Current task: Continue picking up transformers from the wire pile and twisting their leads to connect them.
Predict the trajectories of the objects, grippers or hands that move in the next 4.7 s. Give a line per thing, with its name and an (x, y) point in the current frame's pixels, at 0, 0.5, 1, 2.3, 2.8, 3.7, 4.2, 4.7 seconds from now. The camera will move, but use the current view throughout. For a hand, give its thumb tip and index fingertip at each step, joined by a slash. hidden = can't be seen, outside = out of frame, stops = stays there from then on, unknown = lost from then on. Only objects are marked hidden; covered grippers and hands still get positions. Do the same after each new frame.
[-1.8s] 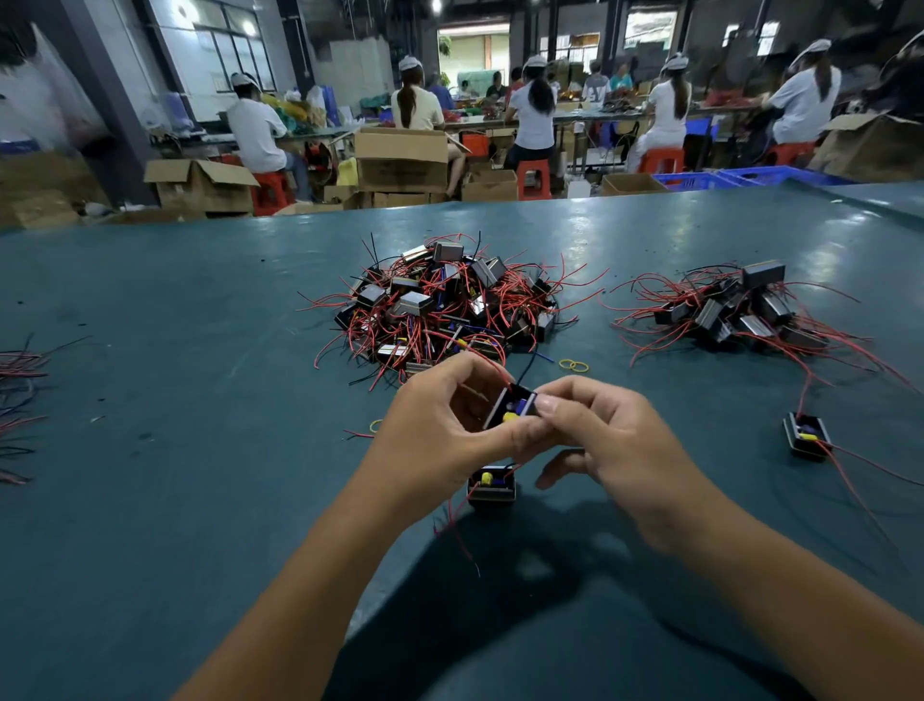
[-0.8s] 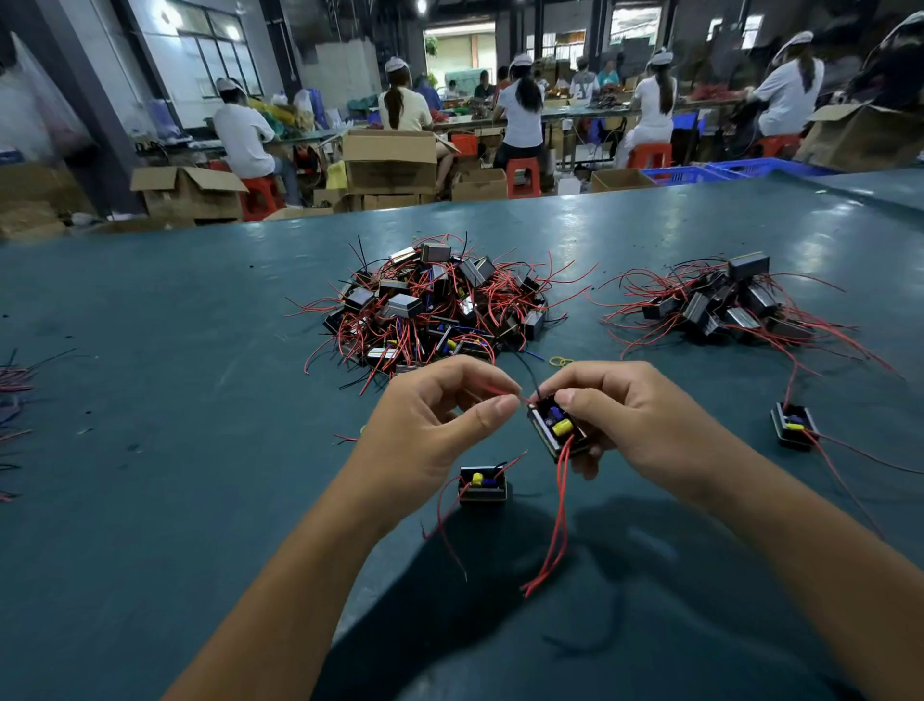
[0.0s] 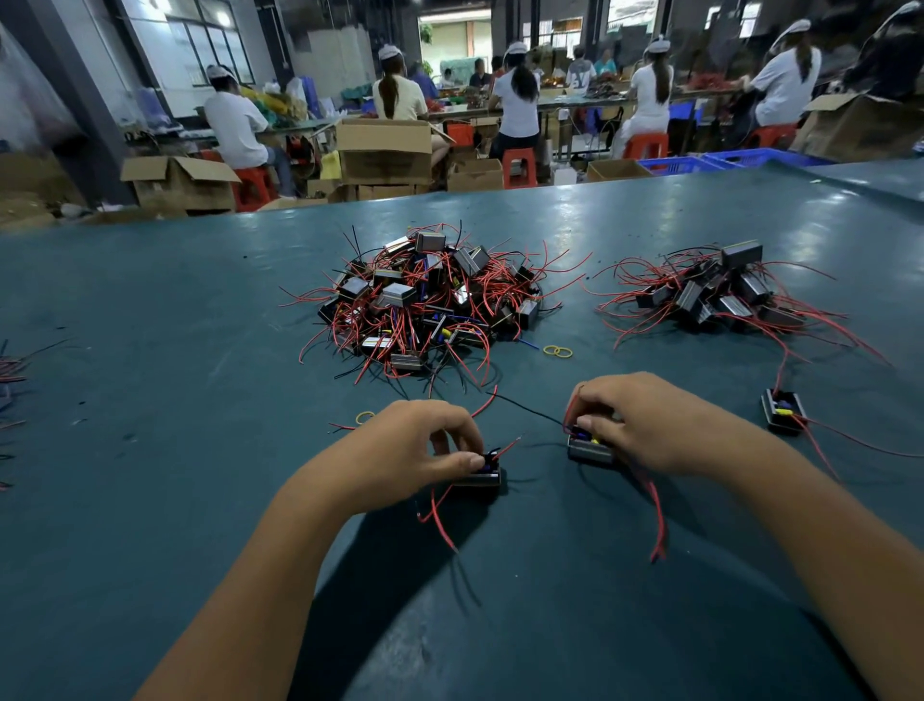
small black transformer with red leads: (592, 447) (561, 453) stops
small black transformer with red leads: (479, 473) (480, 472) (485, 439) (498, 422) (487, 421) (478, 433) (484, 417) (472, 436)
left hand: (483, 455)/(481, 455) (486, 449)/(489, 452) (486, 414)/(488, 416) (492, 413)/(519, 388) (491, 411)/(503, 395) (494, 403)/(499, 401) (480, 398)/(510, 386) (483, 416)/(490, 414)
right hand: (577, 418)/(570, 424) (582, 397)/(567, 399) (544, 376)/(542, 391) (545, 381)/(551, 394) (531, 411)/(536, 417) (531, 417)/(541, 429) (534, 386)/(551, 406) (539, 392)/(543, 407)

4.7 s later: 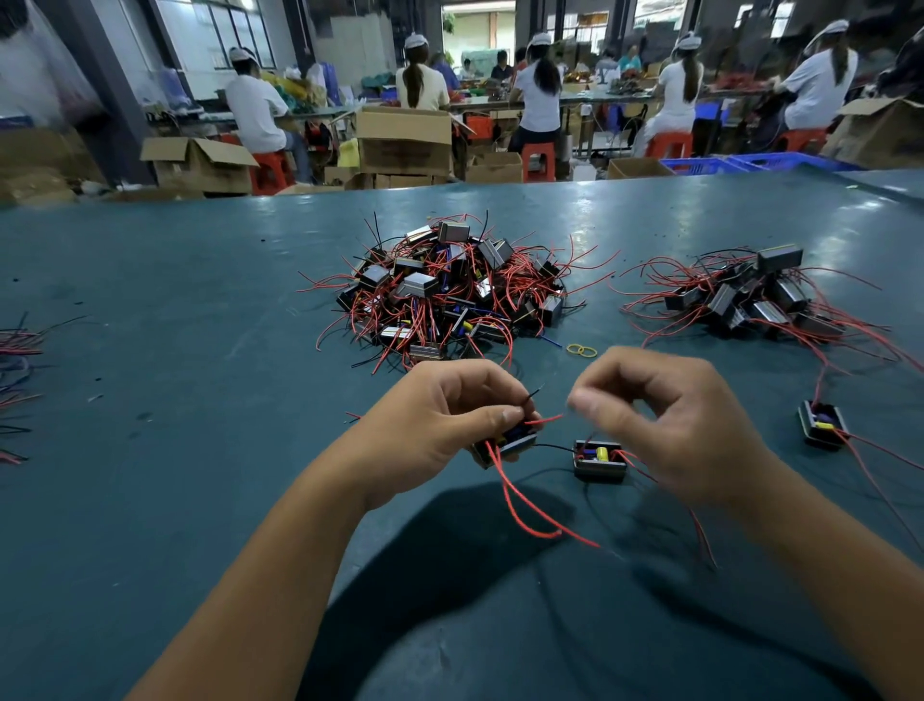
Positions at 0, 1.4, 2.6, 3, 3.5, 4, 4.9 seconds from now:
small black transformer with red leads: (507, 437) (485, 463) (518, 461) (526, 467) (541, 470) (540, 464) (534, 469)
left hand: (512, 415)/(520, 413) (508, 432)/(511, 431) (540, 422)/(526, 403) (549, 428)/(531, 402) (531, 403)/(521, 432) (527, 420)/(534, 413) (538, 422)/(522, 446)
right hand: (578, 393)/(580, 409) (544, 404)/(519, 394) (538, 409)/(539, 417) (542, 409)/(547, 422) (535, 424)/(537, 435) (541, 418)/(548, 430) (539, 433)/(542, 440)

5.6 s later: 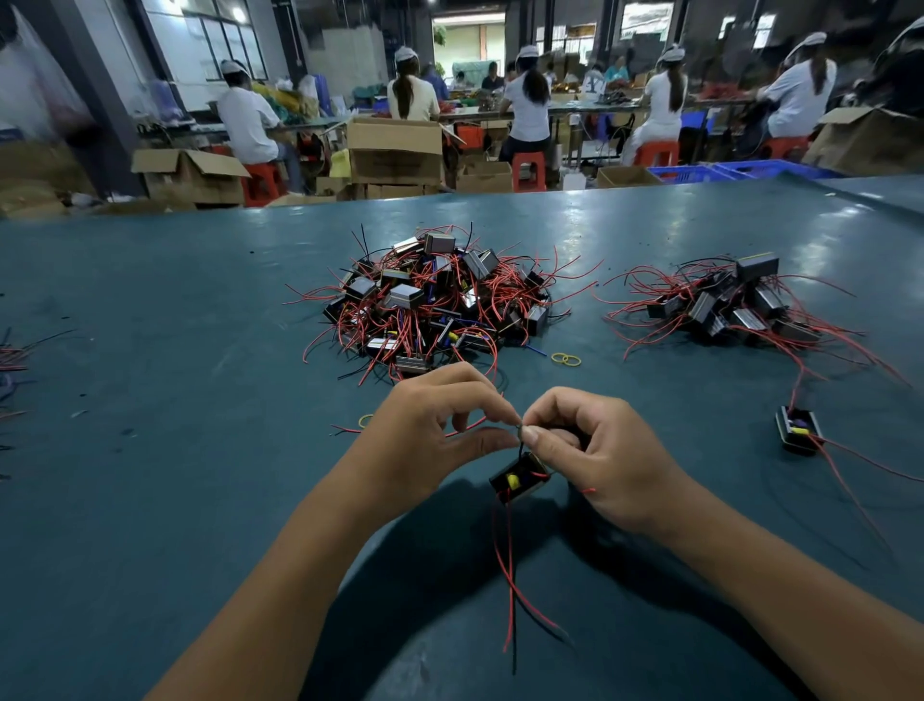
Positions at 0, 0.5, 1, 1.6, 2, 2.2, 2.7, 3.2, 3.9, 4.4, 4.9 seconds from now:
small black transformer with red leads: (520, 478) (517, 486) (514, 487) (515, 480) (511, 478) (517, 472) (515, 477) (515, 478) (523, 474) (492, 470) (489, 455)
left hand: (516, 438)/(515, 422) (518, 436)/(509, 434) (516, 441)/(511, 461) (513, 423)/(504, 458) (510, 430)/(507, 456) (496, 409)/(497, 430) (519, 429)/(512, 423) (511, 422)/(502, 448) (523, 442)/(516, 452) (499, 448)/(506, 438) (533, 447)/(531, 449)
right hand: (521, 432)/(524, 440) (516, 439)/(522, 449) (518, 449)/(524, 458) (518, 442)/(524, 452) (518, 444)/(520, 447) (522, 435)/(531, 446) (522, 433)/(526, 443) (519, 440)/(522, 448) (523, 418)/(527, 433) (534, 414)/(546, 411) (596, 464)/(584, 448)

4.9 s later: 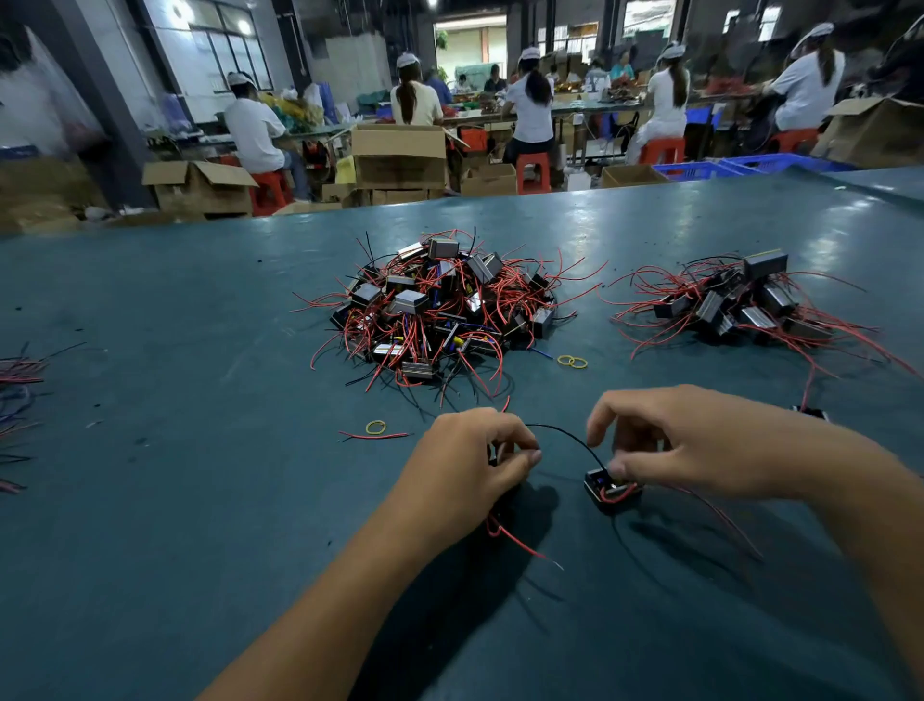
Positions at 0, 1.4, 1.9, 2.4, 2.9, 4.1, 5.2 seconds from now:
small black transformer with red leads: (495, 460) (494, 483) (498, 481) (501, 480) stops
left hand: (539, 451)/(537, 453) (509, 447)/(514, 450) (515, 445)/(518, 446) (517, 442)/(514, 437) (515, 443)/(513, 438) (517, 432)/(508, 456) (518, 432)/(508, 437)
right hand: (602, 467)/(590, 451) (542, 431)/(543, 437) (537, 440)/(534, 446) (531, 435)/(533, 446) (533, 432)/(538, 445) (522, 446)/(523, 452) (526, 445)/(527, 453)

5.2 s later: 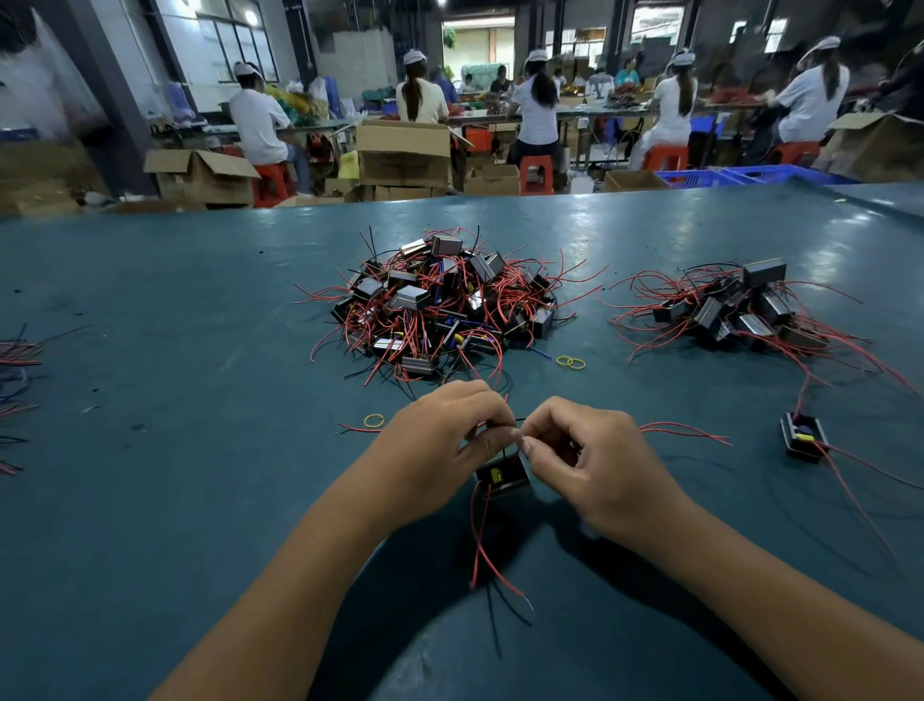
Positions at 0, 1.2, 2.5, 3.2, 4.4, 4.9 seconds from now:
small black transformer with red leads: (504, 476) (513, 466) (512, 465) (511, 467) (528, 463) (523, 462)
left hand: (516, 428)/(506, 433) (518, 436)/(520, 419) (511, 418)/(517, 415) (523, 433)/(512, 434) stops
right hand: (523, 441)/(525, 450) (530, 433)/(533, 443) (526, 433)/(532, 441) (525, 440)/(528, 448) (530, 423)/(539, 435) (526, 427)/(537, 440)

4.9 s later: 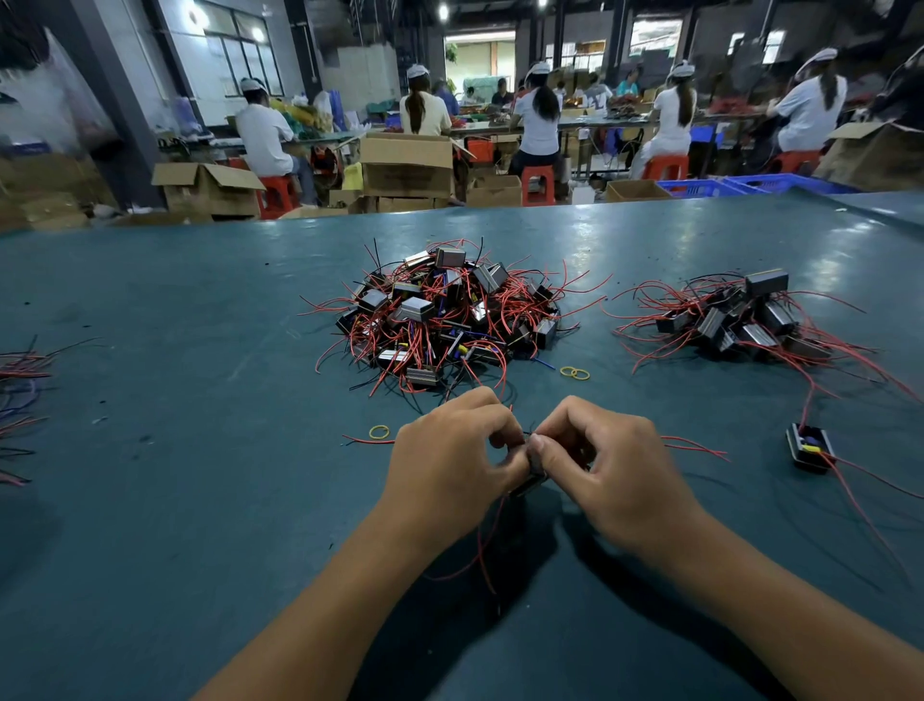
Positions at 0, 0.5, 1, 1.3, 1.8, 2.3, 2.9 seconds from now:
small black transformer with red leads: hidden (606, 487) (607, 472) (606, 433) (569, 448) (562, 455) (688, 300)
small black transformer with red leads: (528, 474) (526, 471) (526, 472) (524, 449) (521, 427) (535, 402) (652, 284)
left hand: (535, 443)/(518, 444) (513, 485)/(488, 464) (500, 498)/(489, 491) (506, 483)/(490, 486) (532, 460)/(515, 465) (533, 426)/(511, 451) (545, 475)/(506, 490)
right hand: (531, 439)/(543, 452) (552, 493)/(573, 445) (571, 492)/(591, 468) (562, 444)/(595, 439) (543, 458)/(553, 448) (541, 420)/(532, 425) (641, 309)/(668, 318)

